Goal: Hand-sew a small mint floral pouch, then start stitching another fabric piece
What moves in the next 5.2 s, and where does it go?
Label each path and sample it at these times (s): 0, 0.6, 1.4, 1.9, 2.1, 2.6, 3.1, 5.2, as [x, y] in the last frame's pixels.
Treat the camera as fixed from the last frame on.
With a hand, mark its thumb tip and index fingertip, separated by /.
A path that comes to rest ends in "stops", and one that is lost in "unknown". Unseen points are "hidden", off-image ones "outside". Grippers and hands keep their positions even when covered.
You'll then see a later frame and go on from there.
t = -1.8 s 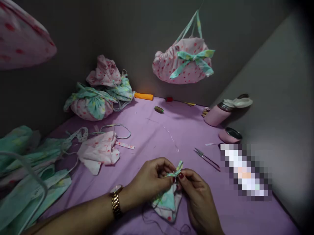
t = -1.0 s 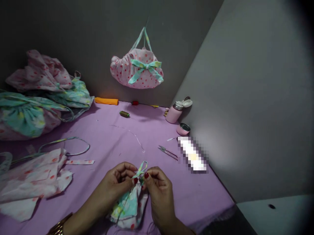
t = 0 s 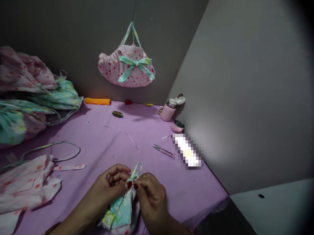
small mint floral pouch: [121, 211] [121, 211] [125, 203] [127, 200] [124, 205] [124, 210] [123, 209] hidden
needle with dark thread: [134, 185] [138, 177] [133, 181] [145, 173] [150, 171] [260, 180] [169, 181] [203, 162]
left hand: [133, 182]/[129, 175] [132, 181]/[130, 171] [132, 181]/[127, 174] [132, 180]/[130, 169] stops
right hand: [137, 184]/[131, 190] [135, 178]/[135, 185] [135, 179]/[131, 185] [147, 169]/[145, 173] [154, 167]/[153, 170] [266, 172]/[271, 186] [153, 183]/[151, 176] [208, 162]/[202, 152]

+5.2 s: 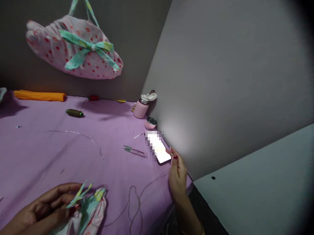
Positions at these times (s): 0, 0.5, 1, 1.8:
needle with dark thread: [171, 157] [186, 142] [100, 179] [77, 206]
right hand: [175, 157]/[170, 148] [193, 134]/[187, 143] [81, 201]/[80, 198] [77, 209]/[95, 212]

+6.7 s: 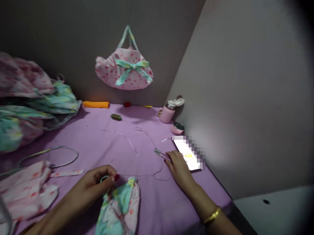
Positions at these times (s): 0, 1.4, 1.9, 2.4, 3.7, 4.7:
small mint floral pouch: [119, 209] [113, 218] [106, 214] [111, 222] [110, 230] [111, 226]
pink thread snips: [162, 155] [175, 172] [121, 185] [125, 191] [136, 185] [120, 202]
needle with dark thread: [140, 175] [130, 170] [130, 169] [133, 170] [130, 171] [128, 171]
left hand: [119, 178]/[115, 187] [119, 175]/[114, 183] [116, 178]/[115, 182] [118, 179]/[115, 182] [113, 207]/[108, 213] [113, 184]/[106, 195]
right hand: [165, 160]/[163, 156] [171, 181]/[170, 182] [102, 196]/[111, 200] [108, 202]/[113, 204] [117, 192]/[120, 197] [125, 199]/[120, 210]

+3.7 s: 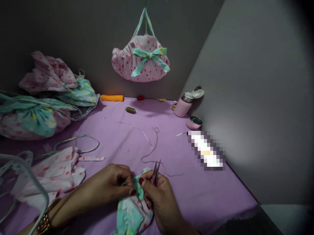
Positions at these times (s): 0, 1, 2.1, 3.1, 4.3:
small mint floral pouch: [134, 210] [138, 207] [138, 206] [140, 204] [141, 204]
pink thread snips: [156, 175] [140, 188] [142, 187] [143, 186] [144, 187]
left hand: [135, 191]/[131, 195] [135, 171]/[128, 180] [137, 171]/[131, 179] stops
right hand: [139, 179]/[141, 183] [146, 186]/[140, 195] [146, 185]/[141, 195] [148, 185]/[143, 195] [149, 185]/[143, 193]

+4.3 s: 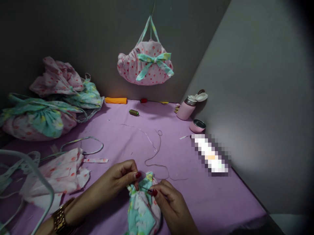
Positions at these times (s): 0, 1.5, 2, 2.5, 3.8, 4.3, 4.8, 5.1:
small mint floral pouch: [144, 209] [146, 195] [148, 199] stops
pink thread snips: [149, 191] [176, 139] [176, 132] [177, 135] stops
needle with dark thread: [153, 164] [155, 163] [157, 164] [159, 164] [189, 155] [188, 163] outside outside
right hand: [154, 189]/[147, 197] [182, 145]/[176, 140] [176, 145]/[173, 139] [175, 157]/[170, 154] unknown

